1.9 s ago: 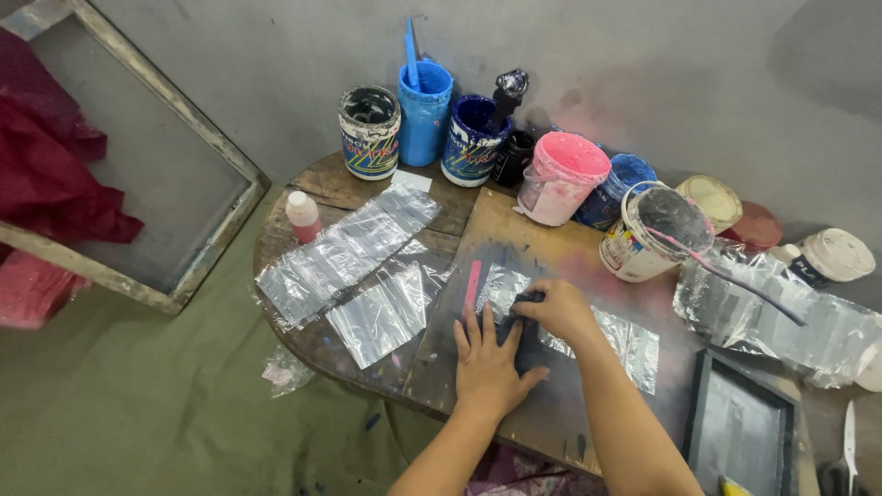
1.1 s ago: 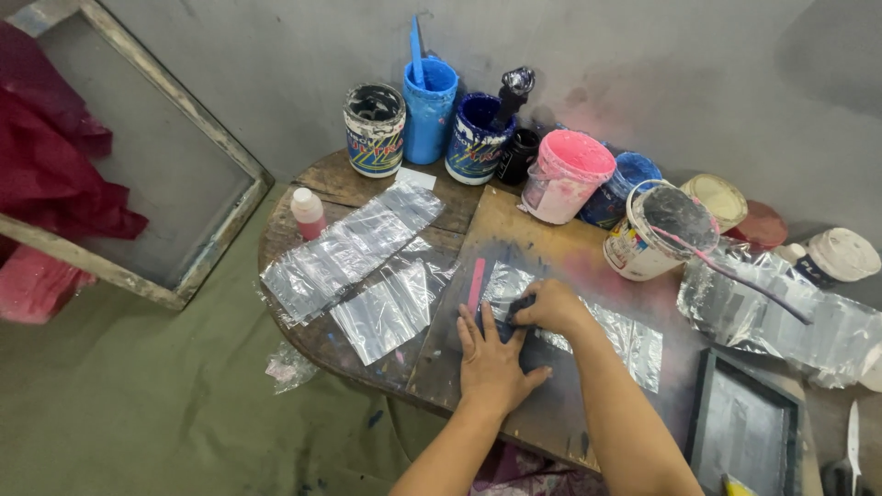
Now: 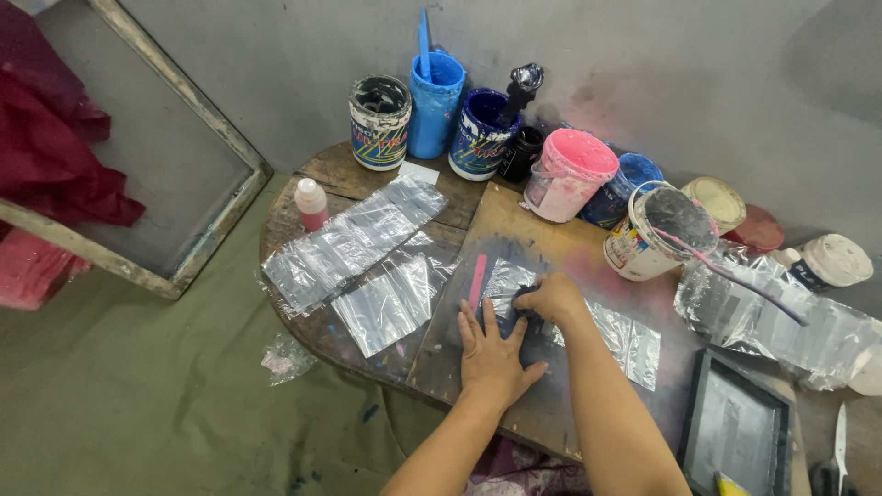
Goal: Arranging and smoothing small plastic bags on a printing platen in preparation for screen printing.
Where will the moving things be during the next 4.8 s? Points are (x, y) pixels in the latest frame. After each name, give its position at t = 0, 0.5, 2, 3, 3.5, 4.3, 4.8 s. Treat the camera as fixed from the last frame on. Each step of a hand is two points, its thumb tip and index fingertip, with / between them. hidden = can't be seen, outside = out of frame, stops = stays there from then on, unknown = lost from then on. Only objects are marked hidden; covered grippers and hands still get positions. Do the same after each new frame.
dark wiping cloth: (525, 299) (531, 291) (551, 316) (549, 312) (552, 307) (557, 278) (643, 323)
left hand: (547, 364)/(523, 317) (547, 362)/(523, 317) (580, 381)/(550, 332) (576, 384)/(550, 336) (575, 383)/(550, 334) (575, 380)/(549, 329) (576, 387)/(562, 331)
right hand: (515, 304)/(532, 302) (522, 285)/(539, 287) (546, 326)/(554, 317) (542, 319)/(556, 308) (545, 307)/(560, 298) (553, 273)/(568, 274) (634, 310)/(640, 310)

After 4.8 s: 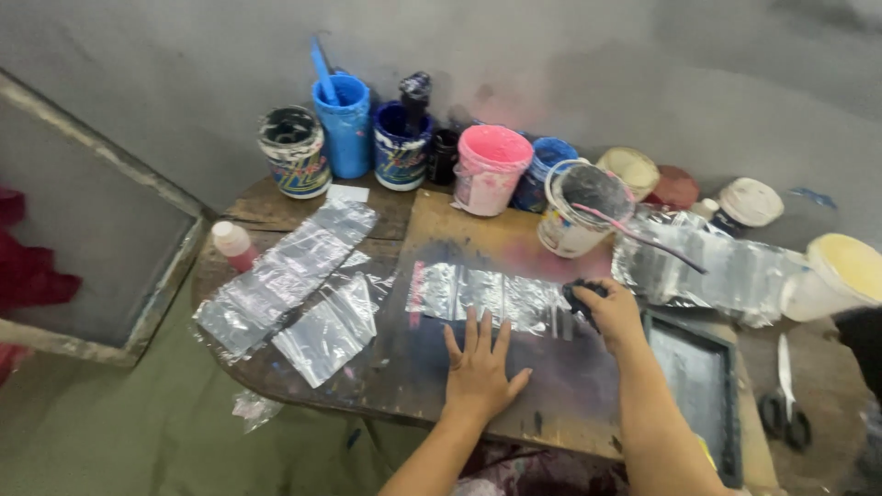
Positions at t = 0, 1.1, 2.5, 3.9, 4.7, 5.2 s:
dark wiping cloth: (583, 298) (546, 314) (542, 304) (498, 305) (546, 314) (541, 314)
left hand: (529, 373)/(507, 321) (568, 375)/(539, 327) stops
right hand: (573, 287)/(579, 286) (538, 325)/(545, 318) (535, 299)/(554, 302) (519, 305)/(514, 302) (543, 318)/(555, 317) (537, 327)/(547, 319)

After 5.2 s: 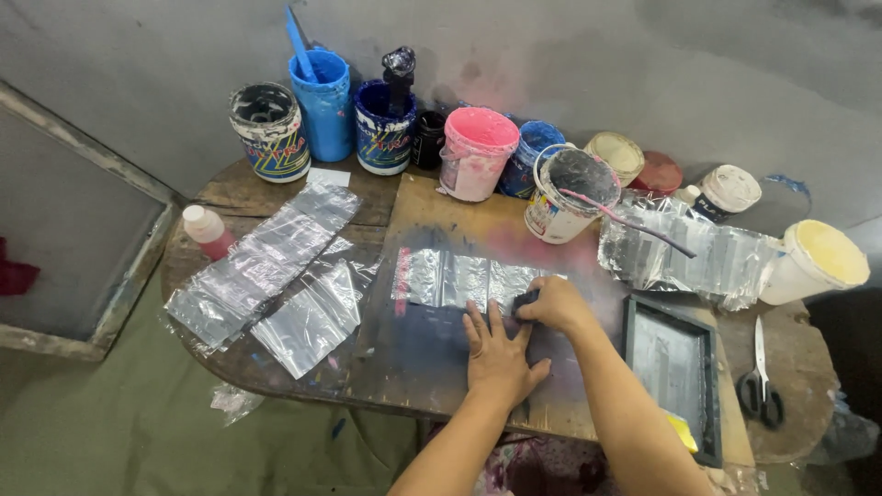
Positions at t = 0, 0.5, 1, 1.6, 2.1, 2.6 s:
dark wiping cloth: (525, 302) (527, 303) (527, 302) (526, 294) (531, 265) (612, 287)
left hand: (549, 363)/(527, 317) (547, 364)/(527, 327) (546, 363)/(527, 326) (547, 366)/(526, 326) (547, 362)/(527, 321) (555, 380)/(540, 326)
right hand: (521, 314)/(531, 307) (517, 311)/(531, 298) (517, 308)/(533, 298) (517, 295)/(534, 285) (520, 262)/(539, 263) (601, 285)/(611, 280)

